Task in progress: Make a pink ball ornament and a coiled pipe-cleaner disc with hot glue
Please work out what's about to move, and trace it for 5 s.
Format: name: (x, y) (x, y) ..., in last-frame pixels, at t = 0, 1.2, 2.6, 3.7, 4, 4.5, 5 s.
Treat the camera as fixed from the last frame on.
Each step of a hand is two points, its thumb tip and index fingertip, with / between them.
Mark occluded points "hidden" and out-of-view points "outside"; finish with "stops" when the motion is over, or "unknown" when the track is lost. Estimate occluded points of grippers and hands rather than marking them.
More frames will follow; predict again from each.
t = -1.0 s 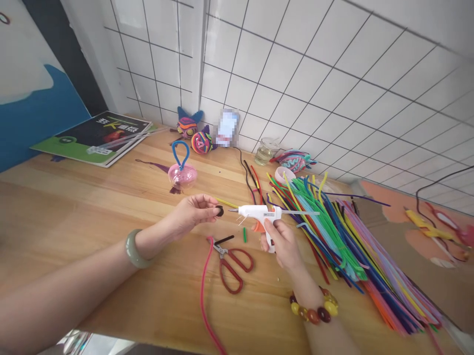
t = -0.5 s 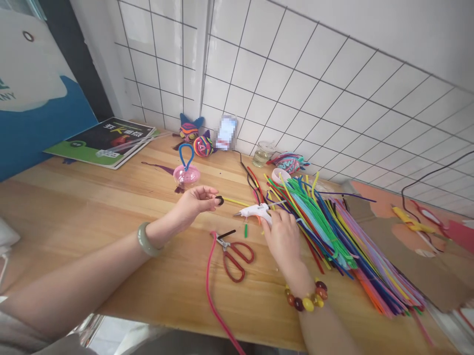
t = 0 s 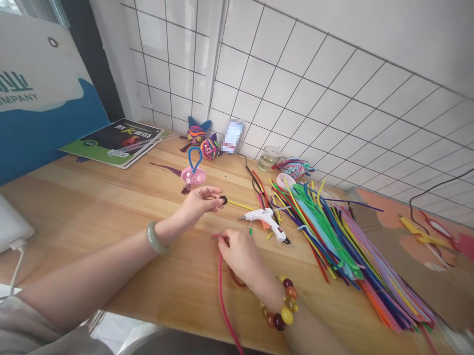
black coiled pipe-cleaner disc: (223, 200) (237, 218) stops
long pink pipe cleaner: (221, 299) (235, 279) (239, 282) stops
left hand: (225, 202)/(222, 193) (238, 222)/(236, 217) stops
right hand: (223, 238)/(222, 243) (248, 220)/(244, 219) (247, 222)/(240, 215) stops

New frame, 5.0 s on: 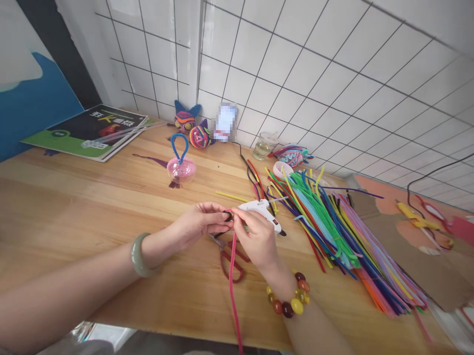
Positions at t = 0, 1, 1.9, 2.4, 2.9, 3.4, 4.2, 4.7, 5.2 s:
black coiled pipe-cleaner disc: (228, 216) (227, 216) (226, 216) (222, 210) (222, 209) (221, 209) (222, 211) (224, 213) (226, 214)
long pink pipe cleaner: (231, 282) (231, 282) (228, 281) (219, 277) (214, 278) (207, 277) (200, 277) (203, 279) (205, 281)
left hand: (228, 218)/(228, 213) (228, 213)/(228, 215) (226, 212)/(226, 214) (222, 205)/(224, 208) (221, 205)/(223, 209) (222, 205)/(224, 209) (225, 207)/(225, 211) (223, 210)/(227, 214) (221, 203)/(228, 214)
right hand: (239, 217)/(229, 211) (239, 216)/(229, 211) (237, 216)/(228, 208) (234, 218)/(228, 208) (231, 219)/(226, 209) (229, 218)/(225, 210) (227, 216)/(224, 217) (230, 216)/(228, 222) (232, 216)/(230, 222)

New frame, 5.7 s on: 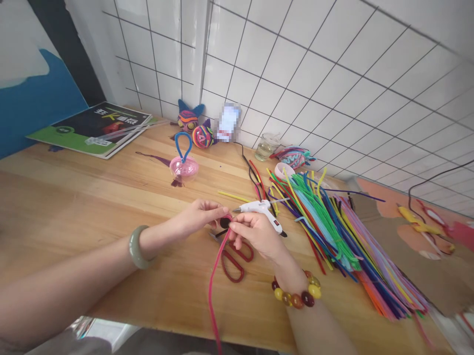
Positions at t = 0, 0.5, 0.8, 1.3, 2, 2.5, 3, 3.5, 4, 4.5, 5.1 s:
long pink pipe cleaner: (210, 284) (214, 284) (219, 282) (217, 280) (213, 279) (217, 279) (218, 279) (221, 285) stops
left hand: (231, 210)/(233, 221) (233, 219)/(230, 225) (231, 214)/(229, 221) (228, 211)/(229, 218) (228, 210)/(229, 217) (225, 203)/(230, 217) (225, 202)/(230, 217) (230, 212)/(231, 223) (232, 218)/(226, 227) (226, 203)/(227, 224) (232, 220)/(227, 228)

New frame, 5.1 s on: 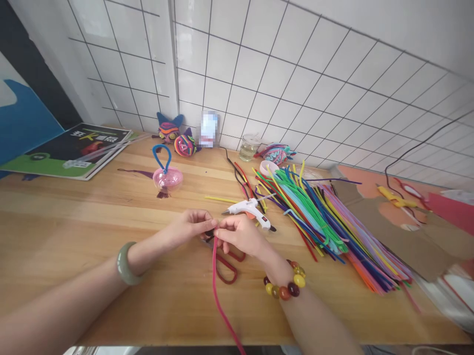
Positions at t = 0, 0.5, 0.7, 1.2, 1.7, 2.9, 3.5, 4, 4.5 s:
black coiled pipe-cleaner disc: (210, 233) (207, 229) (207, 225) (208, 226) (206, 224) (188, 206) (187, 208) (191, 213) (193, 217)
long pink pipe cleaner: (215, 291) (217, 290) (214, 286) (213, 284) (213, 285) (206, 261) (202, 270) (203, 279) (206, 284)
red-handled scissors: (224, 257) (224, 257) (224, 257) (224, 257) (224, 257) (228, 232) (228, 229) (225, 225) (232, 239)
left hand: (218, 223)/(215, 231) (215, 219)/(212, 226) (213, 217)/(210, 224) (216, 216)/(213, 227) (214, 216)/(210, 226) (195, 197)/(192, 204) (194, 198)/(190, 205) (199, 205)/(197, 209) (202, 210)/(201, 213)
right hand: (216, 233)/(217, 242) (215, 228)/(215, 237) (215, 227)/(214, 235) (214, 226)/(214, 233) (213, 225)/(212, 234) (233, 244)/(225, 224) (220, 235)/(221, 232) (221, 230)/(219, 230) (227, 245)/(222, 241)

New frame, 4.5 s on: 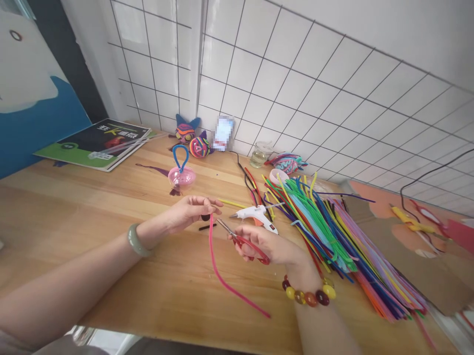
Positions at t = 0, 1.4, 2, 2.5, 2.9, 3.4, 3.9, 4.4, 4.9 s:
black coiled pipe-cleaner disc: (206, 216) (211, 268) (208, 269) (208, 261) (208, 249) (209, 219) (206, 214) (206, 210) (208, 208)
long pink pipe cleaner: (222, 281) (180, 327) (173, 331) (168, 338) (168, 338) (168, 338) (168, 349) (221, 296) (245, 276)
red-handled scissors: (243, 243) (242, 274) (239, 276) (235, 269) (233, 271) (225, 246) (230, 248) stops
left hand: (214, 210)/(213, 213) (224, 272)/(220, 271) (218, 272)/(216, 271) (218, 265)/(215, 265) (218, 250)/(215, 253) (219, 214)/(215, 219) (215, 207)/(213, 212) (213, 201)/(209, 209) (213, 201)/(210, 207)
right hand: (238, 248)/(231, 243) (240, 293)/(234, 285) (231, 300)/(236, 285) (228, 281)/(230, 285) (228, 299)/(226, 283) (229, 249)/(228, 251) (168, 331)/(170, 320) (203, 260)/(206, 257) (222, 229)/(219, 225)

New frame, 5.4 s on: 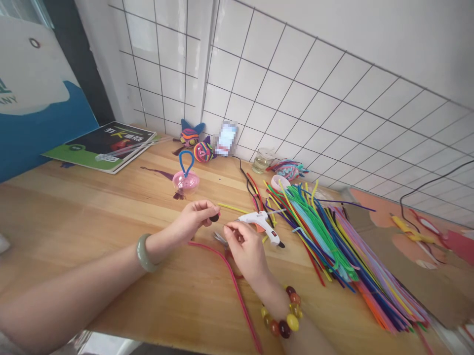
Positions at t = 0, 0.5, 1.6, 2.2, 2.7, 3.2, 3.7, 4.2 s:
white hot glue gun: (259, 220) (259, 220) (259, 220) (259, 220) (257, 220) (254, 213) (253, 206) (248, 213)
black coiled pipe-cleaner disc: (214, 217) (222, 227) (223, 227) (220, 230) (216, 219) (212, 210) (207, 203) (208, 203)
left hand: (220, 208)/(216, 215) (231, 221)/(226, 228) (229, 220)/(226, 228) (226, 224)/(224, 228) (220, 213)/(219, 217) (216, 206)/(214, 210) (210, 199)/(208, 202) (210, 199)/(210, 201)
right hand: (229, 229)/(224, 229) (229, 229)/(222, 225) (228, 227)/(226, 232) (225, 229)/(222, 234) (264, 221)/(268, 232) (256, 221)/(258, 225) (254, 215)/(253, 220) (245, 223)/(241, 221)

